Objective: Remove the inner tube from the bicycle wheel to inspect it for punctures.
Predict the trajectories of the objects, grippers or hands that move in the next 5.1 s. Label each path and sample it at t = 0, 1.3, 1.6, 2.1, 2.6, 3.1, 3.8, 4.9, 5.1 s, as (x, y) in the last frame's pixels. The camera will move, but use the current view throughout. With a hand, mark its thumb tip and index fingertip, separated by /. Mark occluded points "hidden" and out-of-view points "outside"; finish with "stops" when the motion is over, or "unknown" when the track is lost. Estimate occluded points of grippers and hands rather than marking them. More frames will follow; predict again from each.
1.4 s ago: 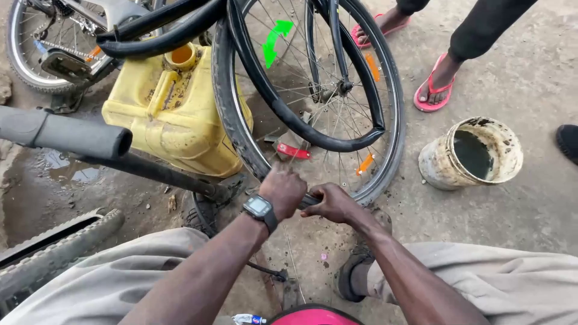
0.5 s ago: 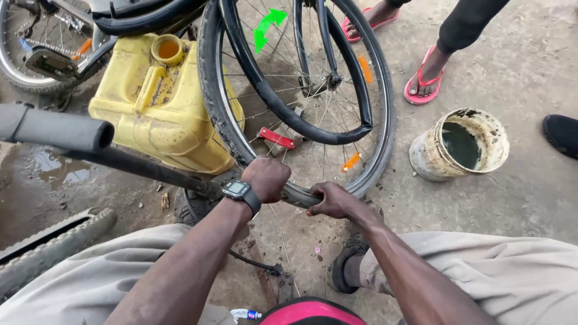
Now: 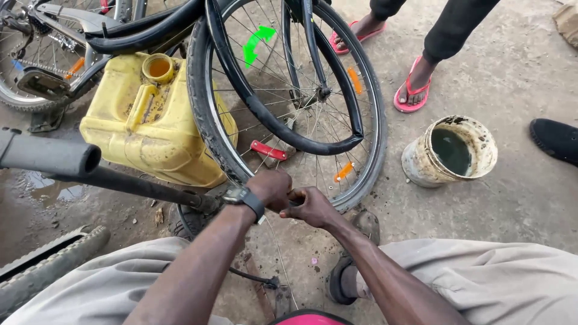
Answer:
black rubber inner tube: (269, 119) (269, 119) (269, 119) (281, 87) (294, 81) (232, 136) (260, 89) stops
left hand: (284, 201)/(285, 200) (275, 192)/(277, 194) (272, 198)/(272, 199) (283, 194)/(283, 197) (270, 188)/(271, 193) (276, 177)/(278, 185) (275, 189)/(270, 200) (284, 204)/(272, 207) (269, 186)/(264, 196)
right hand: (277, 218)/(281, 208) (303, 228)/(310, 217) (296, 227)/(303, 216) (295, 123)/(303, 101) (322, 137)/(323, 119) (295, 182)/(286, 173) (292, 193)/(293, 207) (272, 209)/(277, 210) (279, 195)/(297, 204)

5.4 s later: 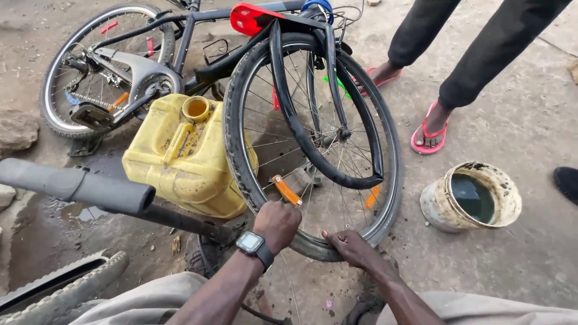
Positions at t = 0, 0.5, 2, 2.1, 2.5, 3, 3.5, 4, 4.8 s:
left hand: (285, 218)/(287, 228) (286, 222)/(287, 231) (281, 218)/(282, 224) (281, 219)/(282, 225) (280, 218)/(281, 226) (283, 230)/(285, 229) (298, 229)/(295, 241) stops
right hand: (322, 232)/(343, 248) (305, 220)/(309, 246) (325, 229)/(331, 253) (317, 226)/(333, 246) (305, 216)/(306, 243) (322, 255)/(332, 259) (305, 227)/(322, 239) (325, 234)/(343, 250) (323, 231)/(328, 252)

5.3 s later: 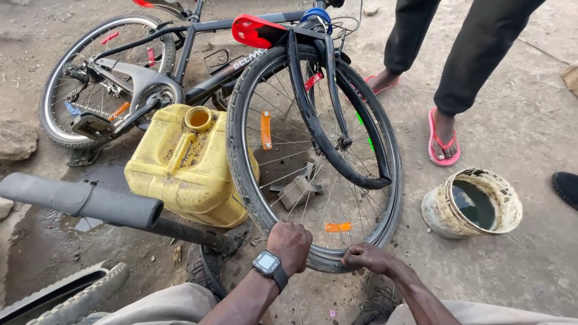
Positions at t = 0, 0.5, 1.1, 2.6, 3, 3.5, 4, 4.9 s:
left hand: (299, 252)/(296, 255) (299, 254)/(296, 251) (302, 247)/(298, 251) (313, 259)/(308, 258) (309, 251)/(306, 255) (308, 257)/(304, 255) (316, 253)/(309, 254) (313, 254)/(312, 257)
right hand: (342, 261)/(347, 268) (303, 240)/(319, 249) (333, 238)/(342, 262) (311, 250)/(312, 259) (342, 251)/(342, 267) (336, 273)/(347, 273) (313, 261)/(317, 266) (321, 262)/(321, 267)

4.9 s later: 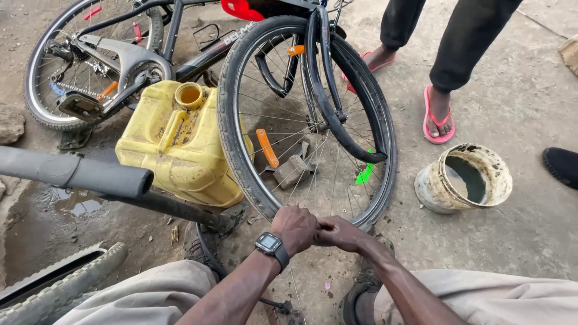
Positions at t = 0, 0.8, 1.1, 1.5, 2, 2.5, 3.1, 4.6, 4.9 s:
left hand: (307, 228)/(305, 231) (318, 212)/(299, 228) (318, 218)/(301, 230) (311, 219)/(301, 230) (306, 220)/(299, 230) (317, 217)/(302, 234) (309, 214)/(298, 228) (313, 227)/(309, 232) (309, 224)/(304, 228)
right hand: (315, 235)/(314, 240) (297, 233)/(307, 240) (324, 218)/(341, 236) (315, 219)/(323, 240) (330, 250)/(335, 242) (308, 226)/(314, 234) (333, 253)/(335, 238) (309, 244)/(316, 241) (305, 253)/(312, 242)

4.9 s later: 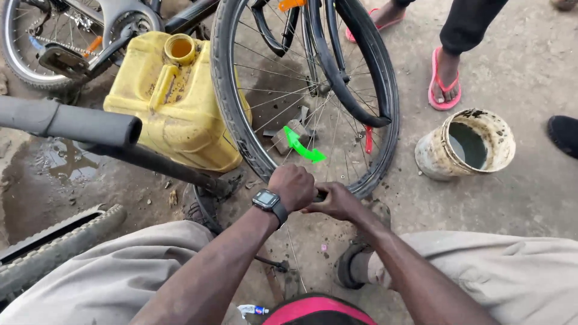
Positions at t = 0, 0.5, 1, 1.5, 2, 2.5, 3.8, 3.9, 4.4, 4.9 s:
left hand: (308, 186)/(302, 190) (311, 190)/(306, 192) (308, 187)/(305, 193) (308, 189)/(305, 191) (306, 189)/(305, 194) (313, 190)/(306, 193) (307, 196)/(304, 199) (308, 199)/(305, 200) (314, 207)/(305, 200) (312, 200)/(303, 200)
right hand: (303, 214)/(310, 203) (354, 210)/(353, 195) (346, 212)/(343, 204) (307, 215)/(308, 203) (313, 215)/(324, 204) (314, 219)/(317, 205) (324, 220)/(322, 207) (333, 218)/(332, 207) (350, 209)/(352, 199) (310, 212)/(312, 202)

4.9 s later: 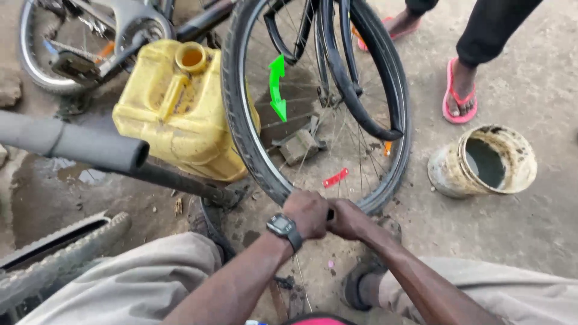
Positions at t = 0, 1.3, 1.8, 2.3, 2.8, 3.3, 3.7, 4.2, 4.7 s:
left hand: (321, 217)/(312, 216) (318, 220)/(316, 217) (322, 225)/(321, 224) (316, 218)/(308, 213) (317, 226)/(310, 220) (317, 228)/(312, 220) (327, 224)/(326, 223) (329, 230)/(326, 222) (327, 237)/(323, 229)
right hand: (319, 230)/(322, 219) (325, 234)/(325, 224) (364, 228)/(363, 211) (310, 225)/(318, 223) (356, 230)/(356, 218) (348, 237)/(348, 225) (360, 229)/(362, 214) (320, 219)/(329, 223) (373, 217)/(360, 205)

